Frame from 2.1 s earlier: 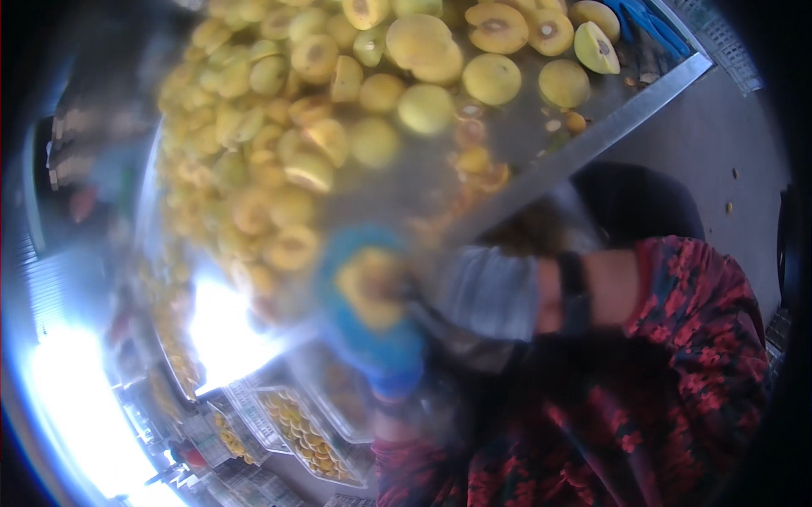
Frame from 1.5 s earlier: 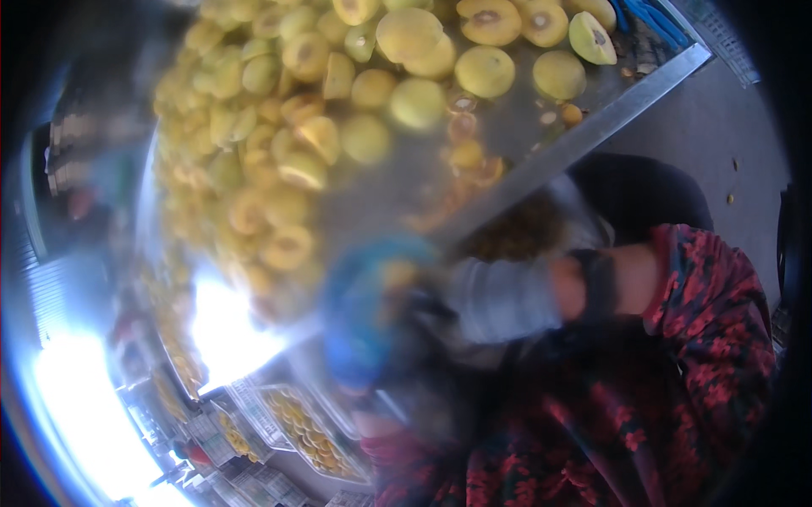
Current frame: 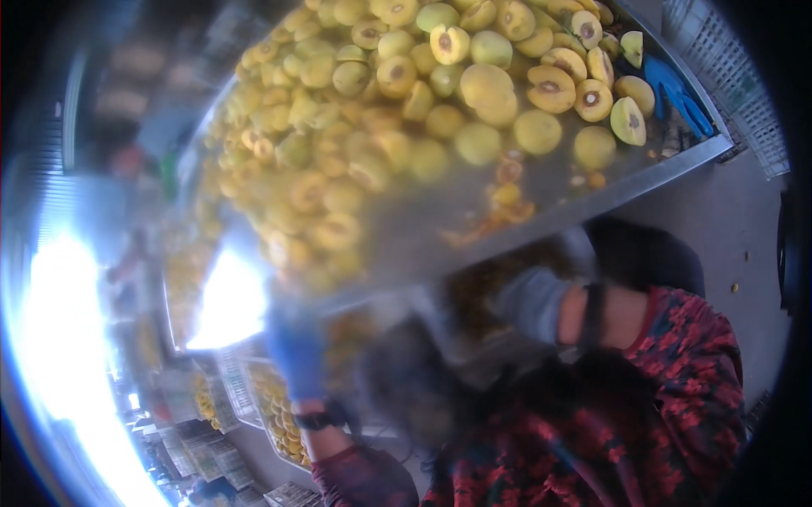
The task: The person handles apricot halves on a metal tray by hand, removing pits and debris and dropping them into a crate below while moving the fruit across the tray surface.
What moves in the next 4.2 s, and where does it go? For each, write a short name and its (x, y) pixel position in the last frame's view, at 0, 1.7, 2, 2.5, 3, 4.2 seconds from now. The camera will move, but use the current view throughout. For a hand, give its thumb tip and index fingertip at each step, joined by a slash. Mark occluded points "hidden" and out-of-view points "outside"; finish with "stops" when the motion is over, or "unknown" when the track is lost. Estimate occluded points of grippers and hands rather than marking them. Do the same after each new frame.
yellow apricot half: (335, 231) (408, 272) (407, 280) (410, 249) (424, 261) (427, 253)
dark-handled pitting knife: hidden (444, 290) (441, 303) (443, 284) (447, 303) (450, 307)
left hand: (305, 300)/(292, 288) (432, 270)/(425, 244) (424, 263)/(423, 254) (388, 247)/(404, 203) (416, 254)/(418, 234) (370, 237)/(418, 211)
right hand: (495, 338)/(503, 312) (450, 285)/(444, 273) (442, 304)/(434, 282) (423, 293)/(407, 260) (427, 320)/(424, 305) (446, 332)/(447, 324)

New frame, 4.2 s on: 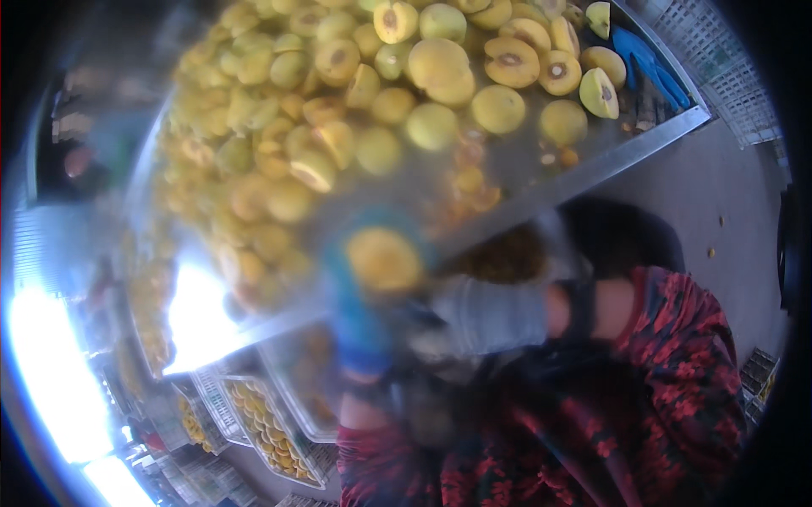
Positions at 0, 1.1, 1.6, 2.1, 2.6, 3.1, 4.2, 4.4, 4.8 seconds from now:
yellow apricot half: hidden hidden (253, 266) (358, 249) (372, 261) (386, 260) hidden hidden hidden
dark-handled pitting knife: (416, 314) hidden (417, 296) (409, 275) (409, 299) (414, 301) hidden hidden (389, 265)
left hand: (316, 250)/(369, 211) (316, 270)/(292, 250) (220, 277)/(248, 240) (346, 245)/(344, 213) (366, 251)/(363, 226) (373, 259)/(386, 234) (260, 295)/(242, 292) (275, 267)/(255, 267) (300, 299)/(279, 262)
right hand: (415, 343)/(415, 332) (452, 335)/(441, 294) (423, 317)/(408, 290) (407, 262)/(414, 262) (412, 284)/(409, 271) (408, 313)/(401, 288) (472, 334)/(453, 288) (441, 312)/(429, 288) (364, 306)/(368, 282)

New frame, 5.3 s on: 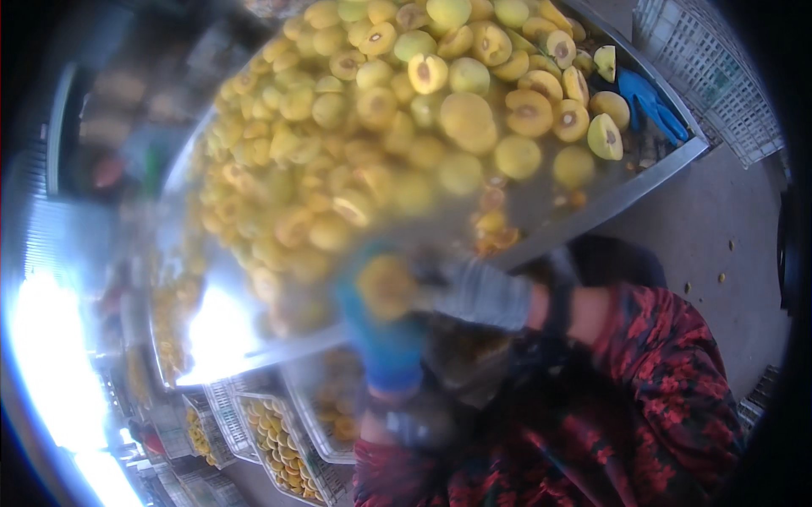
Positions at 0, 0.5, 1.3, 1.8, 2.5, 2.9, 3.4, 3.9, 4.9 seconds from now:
yellow apricot half: (387, 286) (387, 290) (398, 298) (426, 301) (400, 295) hidden hidden hidden hidden
yellow apricot half: hidden hidden hidden hidden hidden (307, 314) (326, 294) (327, 289) (386, 294)
dark-handled pitting knife: (430, 278) (423, 310) (419, 338) (435, 343) hidden hidden hidden hidden (425, 310)
left hand: (412, 281)/(374, 253) (391, 276)/(386, 258) (353, 290)/(382, 261) (403, 292)/(426, 278) (365, 278)/(383, 254) (291, 354)/(277, 343) (334, 306)/(312, 284) (336, 299)/(318, 285) (403, 289)/(402, 279)
right hand: (397, 301)/(391, 257) (416, 317)/(411, 287) (411, 331)/(404, 314) (431, 364)/(433, 354) (456, 345)/(459, 330) (494, 351)/(500, 324) (467, 345)/(453, 305) (446, 349)/(436, 329) (424, 303)/(421, 300)

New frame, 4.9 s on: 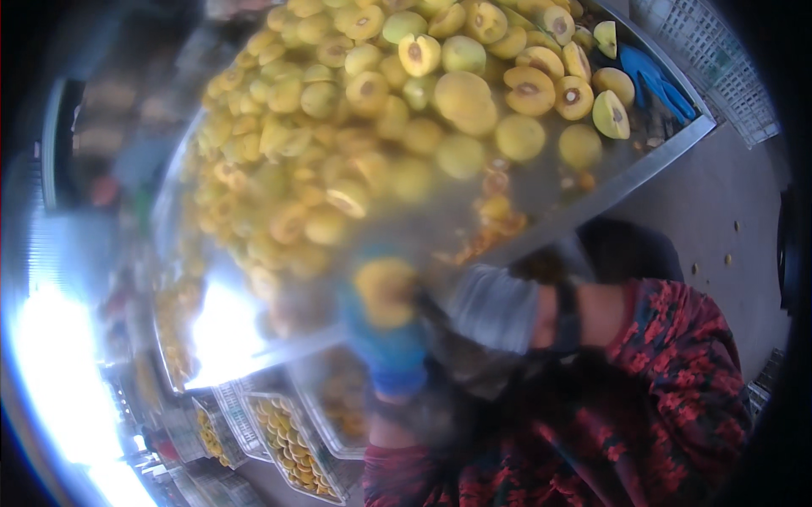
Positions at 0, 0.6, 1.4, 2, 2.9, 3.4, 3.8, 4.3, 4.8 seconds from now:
yellow apricot half: (386, 290) (390, 298) (402, 298) (436, 310) hidden hidden hidden hidden hidden
yellow apricot half: hidden hidden hidden hidden hidden (307, 300) (380, 254) (396, 264) (398, 280)
dark-handled pitting knife: (428, 305) (425, 327) (425, 332) (447, 343) (443, 337) (441, 333) (438, 293) (439, 289) (430, 311)
left hand: (404, 284)/(402, 274) (403, 293)/(405, 280) (357, 286)/(385, 268) (409, 305)/(427, 287) (273, 346)/(260, 338) (302, 304)/(284, 284) (386, 254)/(366, 227) (420, 258)/(395, 238) (426, 266)/(424, 258)
right hand: (427, 299)/(424, 294) (428, 316)/(422, 310) (422, 338)/(409, 312) (453, 382)/(462, 383) (486, 345)/(493, 314) (448, 350)/(441, 328) (428, 319)/(424, 282) (440, 305)/(440, 275) (428, 331)/(426, 307)

